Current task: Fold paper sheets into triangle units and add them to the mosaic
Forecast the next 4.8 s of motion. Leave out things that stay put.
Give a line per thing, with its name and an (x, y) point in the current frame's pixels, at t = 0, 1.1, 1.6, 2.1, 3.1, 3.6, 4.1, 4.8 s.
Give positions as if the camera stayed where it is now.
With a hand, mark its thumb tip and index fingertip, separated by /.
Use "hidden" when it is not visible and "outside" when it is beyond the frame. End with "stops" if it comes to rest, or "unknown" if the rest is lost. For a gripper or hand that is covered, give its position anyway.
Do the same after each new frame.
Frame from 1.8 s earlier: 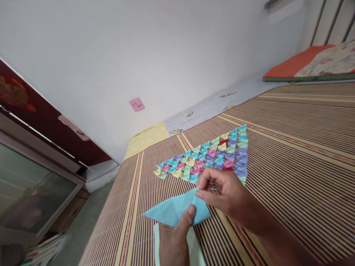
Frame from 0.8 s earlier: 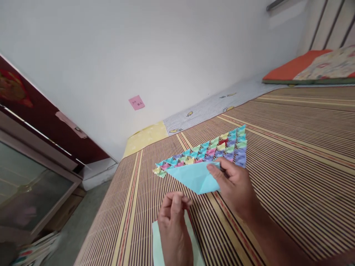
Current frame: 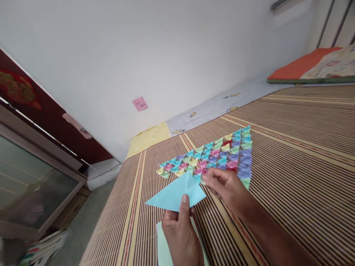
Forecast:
light blue paper sheet: (179, 194) (189, 200) (191, 193) (205, 235) (193, 215) (189, 201) (192, 198) (194, 200)
left hand: (189, 194)/(186, 193) (200, 200)/(197, 199) (184, 193)/(196, 200) (210, 211)/(220, 230) (188, 200)/(189, 194) (192, 197)/(190, 188) (196, 199)/(190, 187) (196, 199)/(196, 194)
right hand: (199, 176)/(210, 190) (199, 191)/(206, 193) (206, 184)/(211, 190) (212, 208)/(213, 211) (197, 228)/(192, 231) (195, 193)/(200, 198) (197, 187)/(203, 196) (202, 190)/(209, 198)

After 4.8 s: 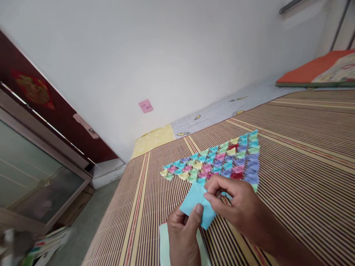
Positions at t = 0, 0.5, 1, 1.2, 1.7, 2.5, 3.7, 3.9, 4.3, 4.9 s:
light blue paper sheet: (199, 204) (200, 205) (201, 207) (203, 208) (206, 208) (206, 209) (211, 221) (210, 221) (208, 221) (206, 219)
left hand: (201, 202)/(201, 197) (202, 203)/(203, 201) (202, 204)/(204, 202) (205, 205)/(206, 200) (209, 203)/(207, 197) (209, 205)/(208, 204) (213, 218)/(212, 226) (211, 216)/(211, 221) (209, 219)/(207, 228) (207, 217)/(203, 231)
right hand: (207, 194)/(214, 202) (208, 195)/(217, 204) (206, 194)/(209, 193) (202, 194)/(208, 200) (203, 191)/(213, 202) (205, 188)/(217, 204) (213, 214)/(216, 205) (214, 209)/(208, 196) (212, 211)/(218, 211) (211, 203)/(217, 207)

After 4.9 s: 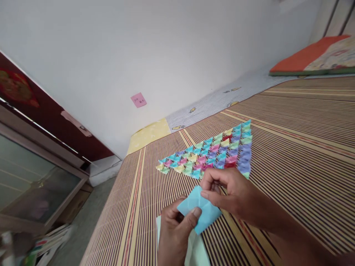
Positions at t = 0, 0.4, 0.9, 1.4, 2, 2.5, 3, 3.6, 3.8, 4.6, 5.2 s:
light blue paper sheet: (200, 208) (201, 209) (205, 213) (195, 205) (196, 205) (201, 207) (187, 199) (176, 199) (176, 197) (189, 197) (185, 202)
left hand: (200, 207)/(197, 220) (200, 206)/(199, 218) (204, 200)/(203, 210) (191, 194)/(192, 203) (194, 194)/(196, 203) (200, 198)/(200, 204) (185, 192)/(183, 195) (173, 192)/(171, 195) (175, 192)/(173, 200) (187, 191)/(186, 192) (175, 192)/(173, 199)
right hand: (204, 194)/(210, 197) (199, 196)/(200, 194) (198, 195)/(212, 198) (199, 185)/(200, 191) (198, 186)/(197, 191) (192, 189)/(198, 196) (185, 194)/(192, 197) (188, 207)/(198, 212) (181, 209)/(191, 222) (193, 178)/(207, 192) (189, 207)/(198, 213)

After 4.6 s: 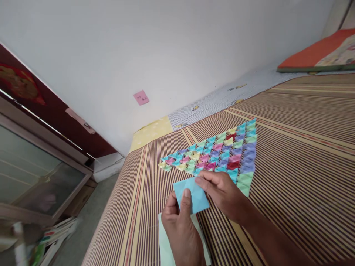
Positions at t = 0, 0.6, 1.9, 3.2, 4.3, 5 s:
light blue paper sheet: (191, 195) (187, 200) (208, 193) (208, 188) (213, 186) (204, 185)
left hand: (189, 189)/(188, 190) (177, 190)/(175, 196) (210, 198)/(204, 190) (204, 185)/(202, 180) (217, 189)/(214, 187) (211, 188)/(204, 180)
right hand: (195, 176)/(210, 190) (191, 205)/(200, 211) (206, 179)/(212, 183) (207, 173)/(211, 178) (212, 169)/(217, 176) (217, 165)/(211, 164)

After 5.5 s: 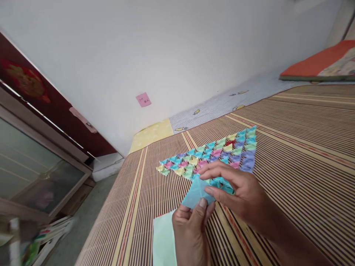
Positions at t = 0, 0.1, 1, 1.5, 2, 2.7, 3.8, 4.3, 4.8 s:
light blue paper sheet: (198, 193) (198, 193) (191, 191) (188, 194) (192, 193) (192, 196) (189, 191) (194, 193) (189, 194)
left hand: (208, 197)/(199, 185) (209, 197)/(199, 186) (189, 200)/(184, 184) (189, 192)/(188, 197) (191, 193)/(198, 195) (199, 196)/(197, 191) (195, 196)/(188, 191) (198, 199)/(197, 198) (188, 196)/(187, 205)
right hand: (206, 185)/(203, 182) (207, 186)/(203, 183) (209, 197)/(201, 203) (208, 183)/(205, 189) (201, 183)/(204, 192) (200, 187)/(204, 196) (192, 194)/(195, 200) (195, 194)/(197, 202) (191, 196)/(195, 205)

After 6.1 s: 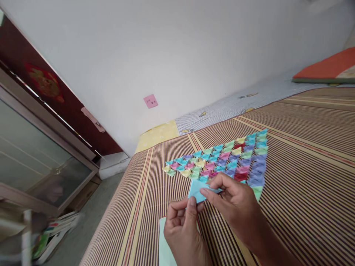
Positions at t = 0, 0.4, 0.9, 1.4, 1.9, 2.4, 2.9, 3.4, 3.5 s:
light blue paper sheet: (200, 191) (204, 199) (209, 197) (221, 202) (190, 193) (191, 192) (197, 196) (212, 198) (213, 199)
left hand: (193, 197)/(187, 204) (199, 197)/(194, 197) (205, 199)/(203, 206) (212, 200)/(213, 211) (185, 196)/(183, 204) (185, 194)/(184, 202) (189, 194)/(189, 201) (204, 196)/(204, 201) (203, 195)/(202, 201)
right hand: (203, 187)/(213, 195) (204, 195)/(202, 183) (200, 189)/(207, 197) (211, 175)/(223, 195) (204, 204)/(215, 212) (203, 201)/(209, 209) (201, 196)/(209, 201) (208, 179)/(225, 199) (212, 175)/(220, 194)

